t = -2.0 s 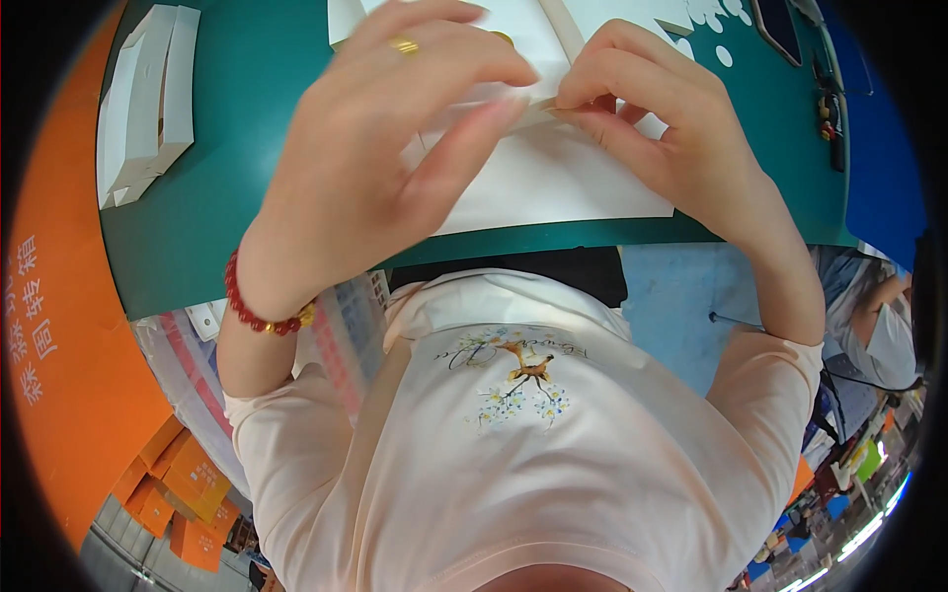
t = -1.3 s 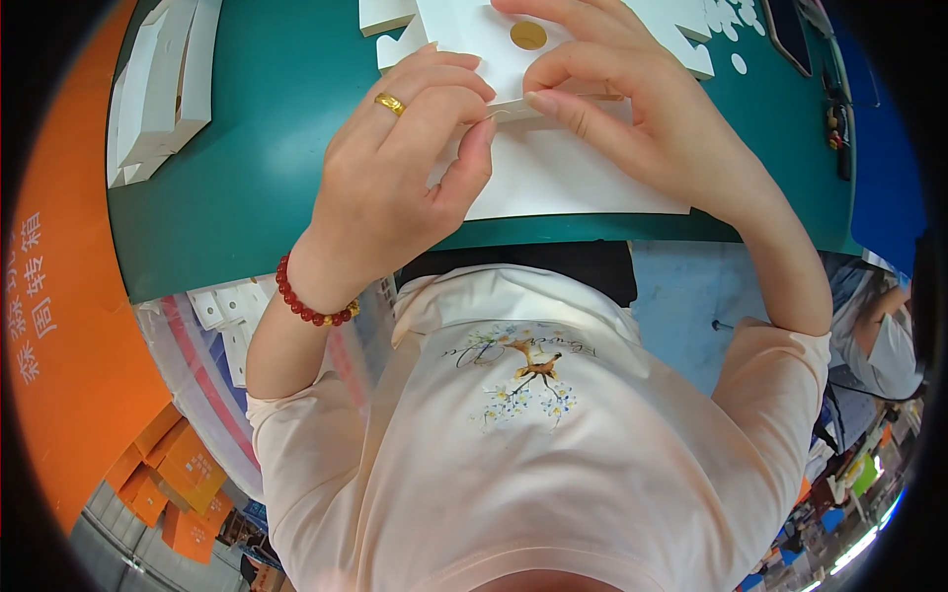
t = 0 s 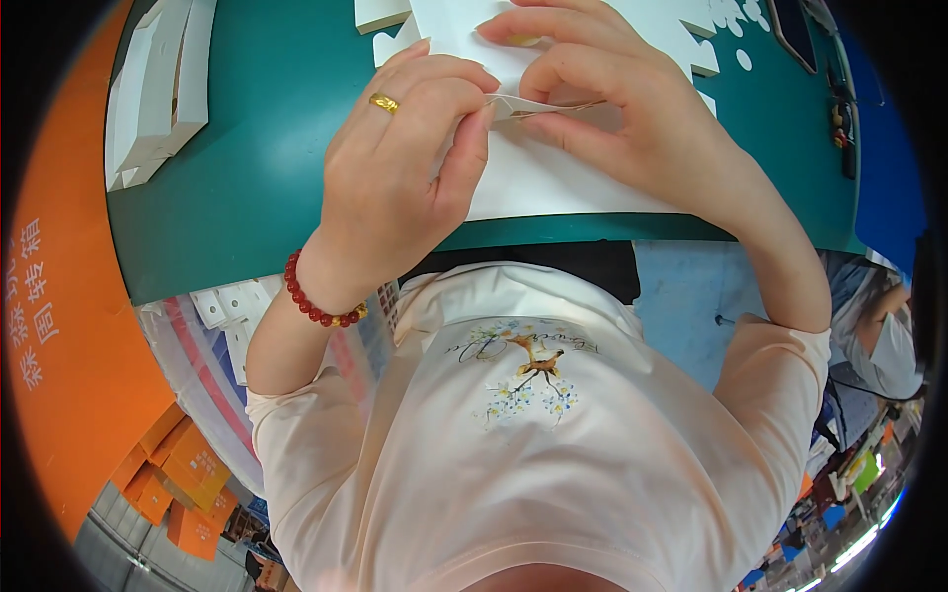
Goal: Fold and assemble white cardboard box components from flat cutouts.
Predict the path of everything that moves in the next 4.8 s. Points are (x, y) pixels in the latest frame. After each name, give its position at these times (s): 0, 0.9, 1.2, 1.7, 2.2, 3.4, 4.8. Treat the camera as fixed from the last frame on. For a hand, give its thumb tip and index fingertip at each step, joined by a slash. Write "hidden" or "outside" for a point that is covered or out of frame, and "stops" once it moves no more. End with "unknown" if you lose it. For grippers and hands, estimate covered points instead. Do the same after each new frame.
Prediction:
white cardboard tray with two round holes: (518, 22) (500, 15) (503, 15) (507, 19) (507, 25) (491, 18) (504, 21)
left hand: (473, 108)/(485, 105) (460, 110)/(469, 99) (458, 103)/(467, 92) (467, 112)/(476, 104) (469, 117)/(477, 105) (442, 123)/(467, 104) (466, 106)/(468, 104)
right hand: (537, 130)/(542, 109) (505, 114)/(526, 91) (529, 112)/(546, 90) (542, 114)/(554, 104) (540, 115)/(542, 100) unknown

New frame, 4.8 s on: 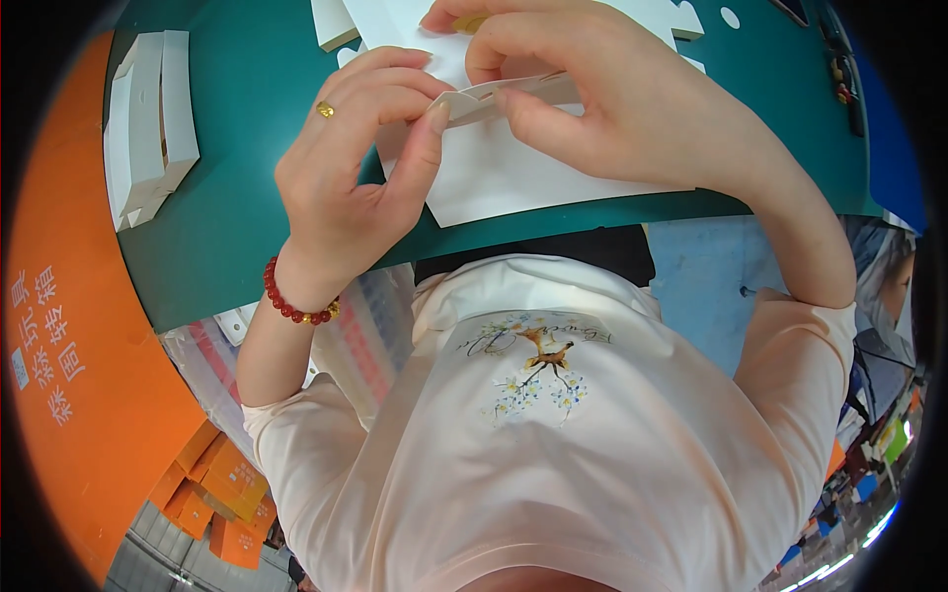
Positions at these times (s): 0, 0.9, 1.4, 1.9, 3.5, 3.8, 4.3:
white cardboard tray with two round holes: (452, 15) (444, 8) outside outside outside outside outside
left hand: (434, 108)/(432, 107) (422, 98)/(428, 95) (441, 91)/(458, 96) (455, 91)/(462, 68) (421, 93)/(420, 36) (308, 50)/outside (476, 113)/(489, 70)
right hand: (511, 99)/(514, 96) (492, 86)/(503, 71) (529, 86)/(544, 76) (519, 71)/(519, 64) (662, 13)/outside (612, 28)/outside (661, 58)/(599, 25)

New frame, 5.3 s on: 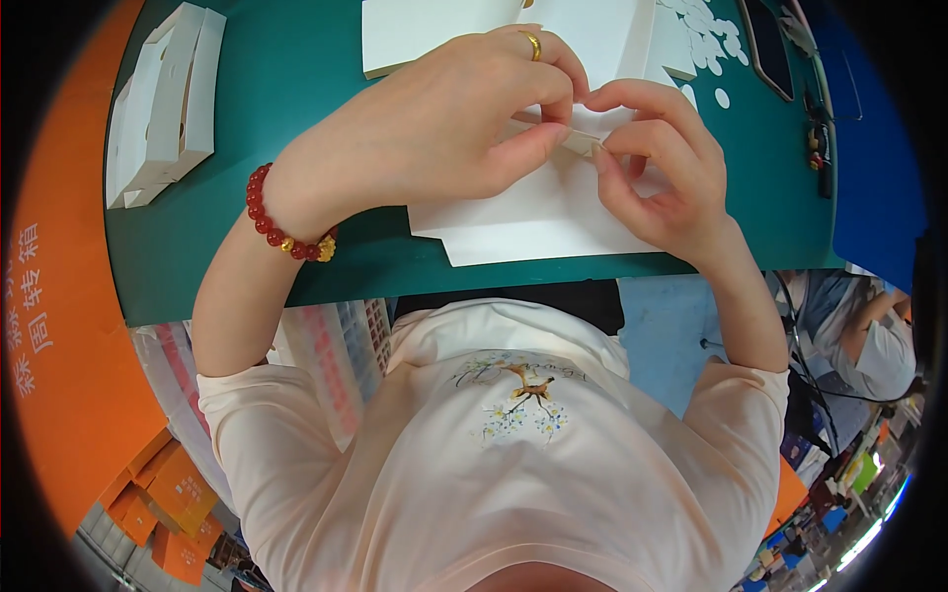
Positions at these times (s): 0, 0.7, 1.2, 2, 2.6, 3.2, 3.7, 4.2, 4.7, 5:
white cardboard tray with two round holes: (585, 30) (581, 31) (565, 24) (549, 12) (536, 22) (531, 26) (531, 33) (537, 29) (534, 9) (533, 78)
left hand: (550, 129)/(549, 119) (561, 117)/(568, 112) (560, 105)/(570, 97) (461, 109)/(493, 87) (474, 106)/(482, 82) (484, 99)/(483, 85) (492, 108)/(493, 105) (460, 112)/(479, 94) (487, 110)/(493, 95) (486, 217)/(496, 202)
right hand: (602, 152)/(613, 153) (592, 142)/(592, 133) (593, 124)/(586, 114) (534, 91)/(521, 72) (534, 95)/(534, 89) (531, 106)/(528, 94) (543, 114)/(555, 112) (539, 119)/(547, 122) (604, 133)/(599, 117) (607, 215)/(603, 206)

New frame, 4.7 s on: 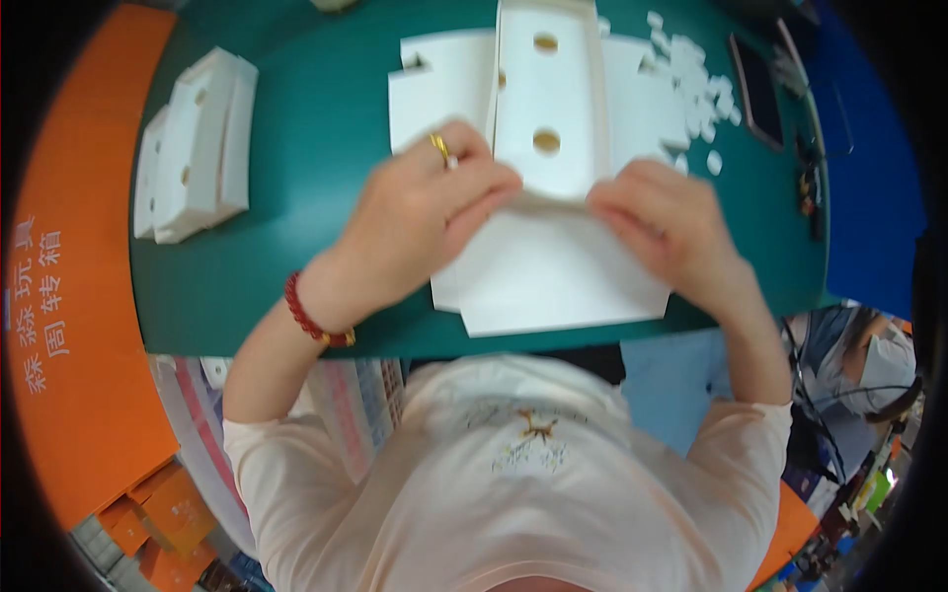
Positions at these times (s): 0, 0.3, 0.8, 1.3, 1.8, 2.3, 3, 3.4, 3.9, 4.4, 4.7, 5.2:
white cardboard tray with two round holes: (545, 92) (544, 161) (534, 150) (466, 103) (137, 186) (169, 156) stops
white die-cut cardboard sheet: (541, 170) (541, 170) (541, 170) (541, 170) (541, 170) (541, 170) (549, 181) stops
left hand: (504, 197)/(509, 184) (502, 291)/(510, 280) (484, 182)/(475, 130) (462, 231)/(463, 215) (139, 229)/(136, 226) (450, 285)/(448, 246) (517, 321)/(529, 277) (516, 315)/(518, 275) (509, 316)/(508, 281) (521, 322)/(509, 303) (523, 319)/(523, 308) (525, 313)/(528, 305)
right hand: (604, 213)/(600, 200) (606, 286)/(602, 280) (588, 183)/(582, 130) (614, 174)/(609, 127) (599, 184)/(583, 155) (604, 295)/(600, 236) (618, 314)/(610, 260) (622, 307)/(616, 264) (627, 307)/(621, 264) (631, 313)/(625, 296) (636, 303)/(633, 294) (630, 311)/(628, 296)

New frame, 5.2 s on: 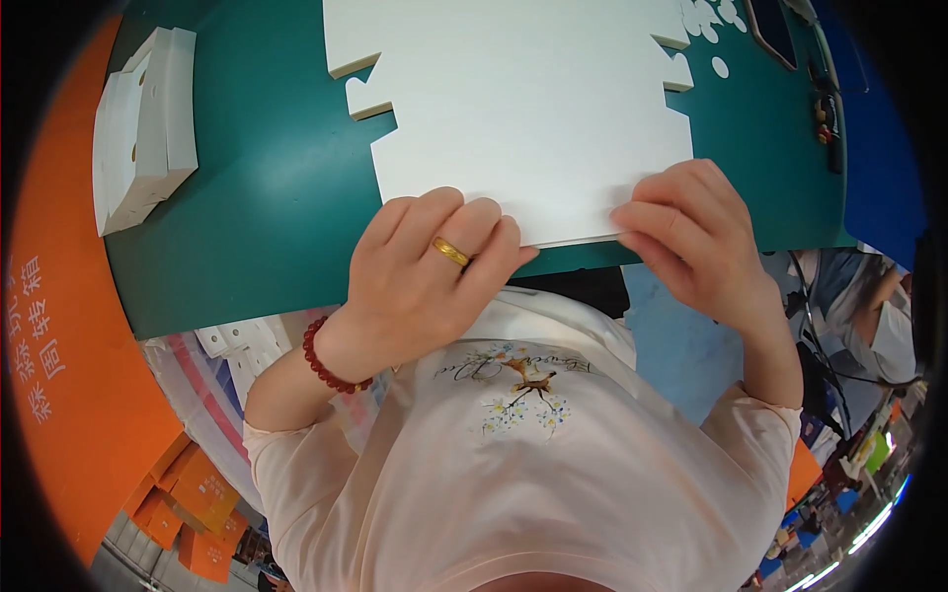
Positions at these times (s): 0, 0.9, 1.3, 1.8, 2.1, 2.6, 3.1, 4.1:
white die-cut cardboard sheet: (521, 81) (520, 84) (523, 85) (514, 91) (524, 78) (514, 59) hidden (515, 132)
left hand: (502, 237)/(503, 227) (510, 185)/(487, 183) (468, 154)/(501, 95) (582, 333)/(585, 239) (592, 316)/(617, 215) (576, 363)/(598, 351) (616, 120)/(776, 41) (402, 273)/(463, 214)
right hand: (631, 232)/(627, 213) (613, 181)/(629, 180) (637, 153)/(639, 130) (637, 147)/(621, 120) (640, 167)/(624, 139) (618, 209)/(601, 183) (883, 172)/(864, 118) (675, 203)/(645, 171)

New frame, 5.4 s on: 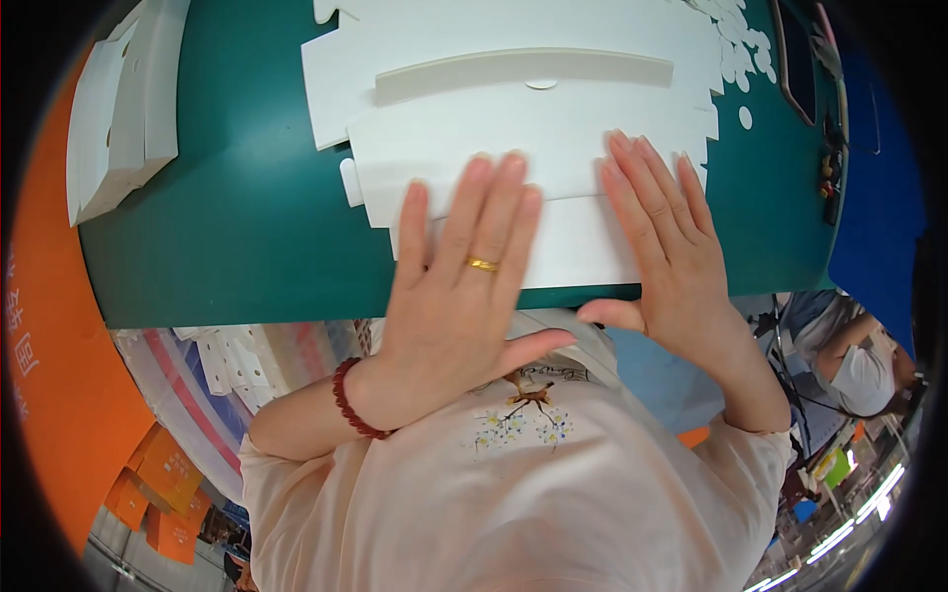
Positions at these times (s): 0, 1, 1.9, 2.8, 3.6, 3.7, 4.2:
white die-cut cardboard sheet: (530, 163) (691, 88) (545, 164) (554, 190) (564, 272) (563, 283) (548, 278)
left hand: (559, 343)/(530, 194) (491, 128)/(575, 29) (457, 61)/outside (478, 147)/(485, 86) (507, 198)/(551, 149) (508, 220)/(549, 185) (486, 315)/(543, 256)
right hand: (586, 276)/(604, 163) (773, 181)/(740, 94) (601, 54)/outside (619, 148)/(616, 87) (645, 181)/(649, 149) (645, 201)/(651, 186) (613, 302)/(580, 262)

